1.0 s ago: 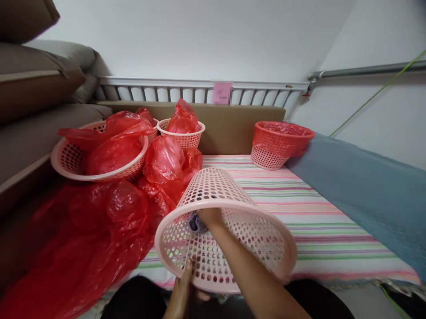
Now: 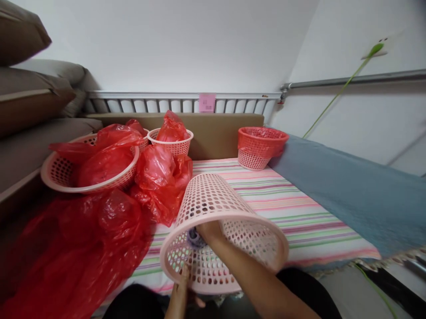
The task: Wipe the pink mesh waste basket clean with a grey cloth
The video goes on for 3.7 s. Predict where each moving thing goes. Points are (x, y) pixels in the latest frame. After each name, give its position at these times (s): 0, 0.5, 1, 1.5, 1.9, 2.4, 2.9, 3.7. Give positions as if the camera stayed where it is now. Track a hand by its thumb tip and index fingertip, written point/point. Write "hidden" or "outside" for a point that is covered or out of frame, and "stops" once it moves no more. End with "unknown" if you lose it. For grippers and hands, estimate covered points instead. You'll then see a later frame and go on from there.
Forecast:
pink mesh waste basket: hidden hidden hidden (216, 229) (211, 228) (208, 228) (215, 230) (210, 228)
grey cloth with purple trim: (196, 237) (195, 252) (193, 268) (197, 228) (196, 246) (193, 275) (195, 227) (194, 265)
right hand: (198, 217)/(196, 209) (197, 244)/(195, 232) (198, 268)/(194, 251) (196, 204)/(195, 198) (197, 238)/(193, 227) (198, 273)/(192, 257) (196, 201)/(197, 194) (200, 270)/(195, 253)

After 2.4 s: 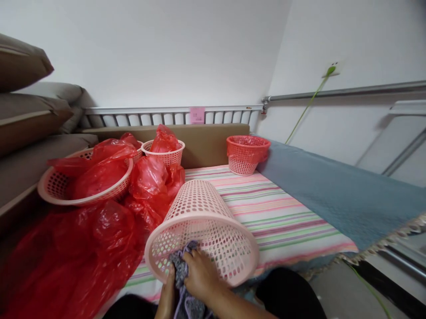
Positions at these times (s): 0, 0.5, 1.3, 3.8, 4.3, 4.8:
grey cloth with purple trim: (186, 279) (189, 233) (187, 270) (191, 248) (186, 273) (189, 242)
left hand: (174, 262)/(178, 260) (176, 262)/(186, 262) (171, 251)/(173, 248) unknown
right hand: (190, 276)/(185, 261) (188, 208)/(190, 201) (193, 274)/(188, 258) (191, 233)/(187, 219) (194, 270)/(190, 257) (187, 216)/(186, 209)

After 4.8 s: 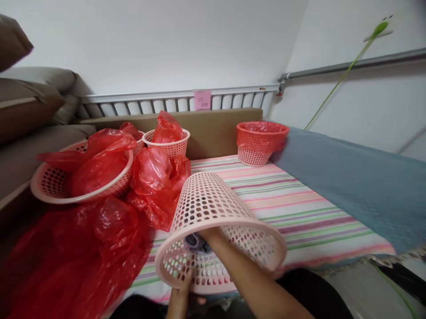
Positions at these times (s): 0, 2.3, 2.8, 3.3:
grey cloth with purple trim: (197, 241) (196, 275) (197, 249) (196, 238)
left hand: (193, 266)/(189, 257) (179, 259)/(183, 257) (185, 260)/(184, 256) (181, 258)/(183, 254)
right hand: (194, 214)/(193, 205) (200, 257)/(196, 245) (197, 224)/(194, 211) (190, 215)/(189, 204)

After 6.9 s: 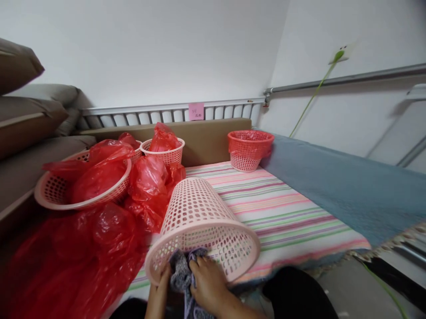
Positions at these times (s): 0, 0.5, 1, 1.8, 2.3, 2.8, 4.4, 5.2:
pink mesh waste basket: (200, 231) (207, 232) (204, 231) (216, 237) (210, 233) (211, 234) (203, 231) (208, 229)
grey cloth with purple trim: (187, 279) (187, 262) (186, 247) (190, 243) (193, 241) (195, 286) (190, 287) (193, 234)
left hand: (167, 250)/(168, 245) (178, 263)/(176, 254) (179, 263)/(178, 256) (193, 271)/(189, 262) (186, 265)/(191, 264) (185, 264)/(189, 260) (180, 263)/(179, 257) (185, 265)/(182, 259)

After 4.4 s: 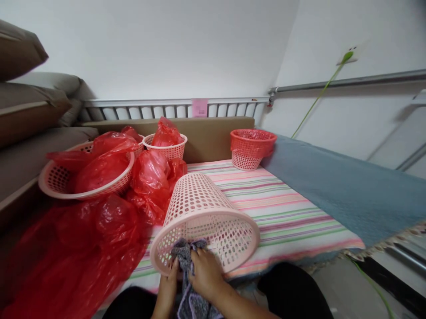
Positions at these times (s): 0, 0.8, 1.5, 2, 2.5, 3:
grey cloth with purple trim: (189, 277) (192, 228) (189, 274) (188, 238) (187, 254) (186, 274)
left hand: (180, 255)/(178, 249) (184, 257)/(182, 251) (171, 245)/(172, 241) (177, 254)/(171, 250) (176, 255)/(175, 251) (174, 253)/(172, 249)
right hand: (192, 271)/(190, 259) (186, 205)/(185, 198) (194, 274)/(192, 259) (185, 219)/(183, 210) unknown

